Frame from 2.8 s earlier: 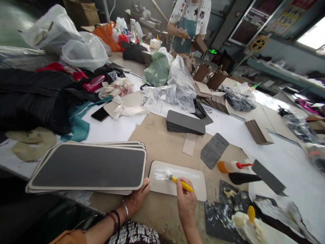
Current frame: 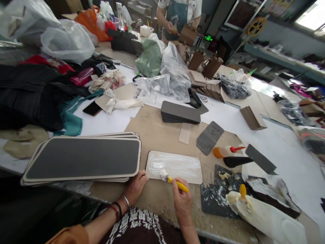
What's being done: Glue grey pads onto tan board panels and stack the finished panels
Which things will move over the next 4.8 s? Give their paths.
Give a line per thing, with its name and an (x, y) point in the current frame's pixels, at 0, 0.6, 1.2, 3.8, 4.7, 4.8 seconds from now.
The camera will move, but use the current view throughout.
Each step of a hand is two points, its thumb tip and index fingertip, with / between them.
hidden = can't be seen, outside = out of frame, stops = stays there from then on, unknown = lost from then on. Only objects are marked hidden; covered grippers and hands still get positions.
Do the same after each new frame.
yellow-handled glue brush: (174, 182) (201, 176) (164, 183) (217, 209) (202, 179) (202, 180)
grey pad: (181, 111) (181, 111) (181, 111) (182, 200) (174, 166) (173, 167)
left hand: (145, 179)/(147, 179) (146, 180)/(148, 178) (146, 180)/(148, 178) (155, 177)/(152, 181) (151, 168)/(147, 174) (151, 168)/(147, 174)
right hand: (175, 183)/(174, 181) (201, 175)/(200, 175) (165, 185)/(161, 183) (208, 204)/(208, 217) (198, 178)/(199, 183) (198, 178)/(199, 182)

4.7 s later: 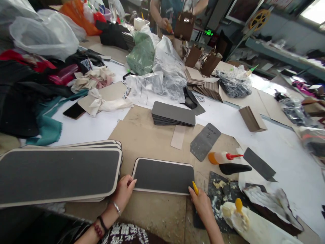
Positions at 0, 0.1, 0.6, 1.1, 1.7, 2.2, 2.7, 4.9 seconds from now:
yellow-handled glue brush: (196, 189) (195, 189) (195, 188) (196, 190) (201, 186) (202, 186) (203, 194) (205, 198)
tan board panel: (164, 176) (164, 176) (164, 176) (164, 176) (164, 176) (166, 177) (166, 177) (166, 183)
grey pad: (164, 176) (163, 176) (164, 176) (163, 177) (164, 176) (166, 177) (166, 176) (166, 182)
left hand: (136, 180)/(131, 186) (136, 180)/(131, 186) (136, 180)/(131, 186) (137, 180)/(130, 186) (132, 180)/(132, 176) (131, 178)/(134, 176) (134, 175)/(133, 177) (142, 173)/(140, 171)
right hand: (191, 188)/(192, 192) (191, 188)/(192, 192) (191, 188)/(192, 191) (190, 187)/(191, 192) (196, 185)/(196, 187) (195, 184)/(197, 188) (193, 182)/(197, 188) (197, 192)/(201, 201)

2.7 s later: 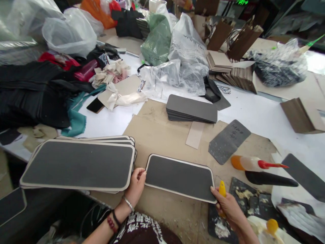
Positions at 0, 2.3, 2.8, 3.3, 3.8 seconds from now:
left hand: (146, 172)/(146, 173) (154, 171)/(153, 168) stops
right hand: (210, 187)/(214, 195) (215, 199)/(219, 210) (213, 197)/(216, 207) unknown

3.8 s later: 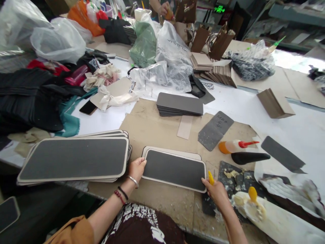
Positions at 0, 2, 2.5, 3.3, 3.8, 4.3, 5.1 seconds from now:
yellow-handled glue brush: (212, 182) hidden (124, 165) (172, 170) (169, 159) (197, 172) (269, 233)
tan board panel: (174, 170) (128, 164) (79, 157) (72, 158) stops
grey pad: (174, 169) (127, 163) (79, 156) (72, 157) stops
left hand: (149, 160)/(149, 160) (41, 159)/(66, 150) outside/(16, 149) (143, 179)/(149, 170) (143, 174)/(150, 169) (144, 175)/(149, 169) (140, 175)/(147, 171)

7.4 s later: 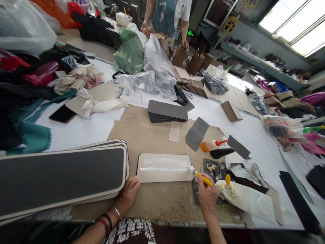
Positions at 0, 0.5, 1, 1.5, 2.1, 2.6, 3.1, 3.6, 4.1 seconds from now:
yellow-handled glue brush: (201, 177) (152, 182) (191, 188) (159, 185) (190, 174) (185, 161) (172, 162) (169, 178) (201, 174)
right hand: (201, 176)/(200, 176) (155, 184)/(151, 180) (190, 190)/(190, 187) (162, 187)/(160, 184) (190, 174)/(189, 173) (186, 161)/(185, 161) (173, 162)/(172, 160) (170, 181)/(166, 178) (201, 175)/(200, 174)

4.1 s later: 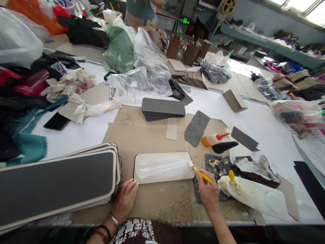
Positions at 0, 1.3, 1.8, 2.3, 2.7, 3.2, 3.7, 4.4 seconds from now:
yellow-handled glue brush: (200, 173) (169, 110) (167, 110) (184, 148) (199, 197) (214, 207) (199, 168) (193, 163)
grey pad: (164, 106) (164, 106) (163, 104) (162, 136) (172, 179) (174, 189) (167, 169) (165, 167)
right hand: (199, 174)/(199, 172) (167, 113)/(168, 112) (170, 108)/(168, 110) (176, 143)/(173, 146) (192, 194)/(192, 190) (203, 202)/(205, 210) (194, 167)/(195, 171) (189, 162)/(191, 166)

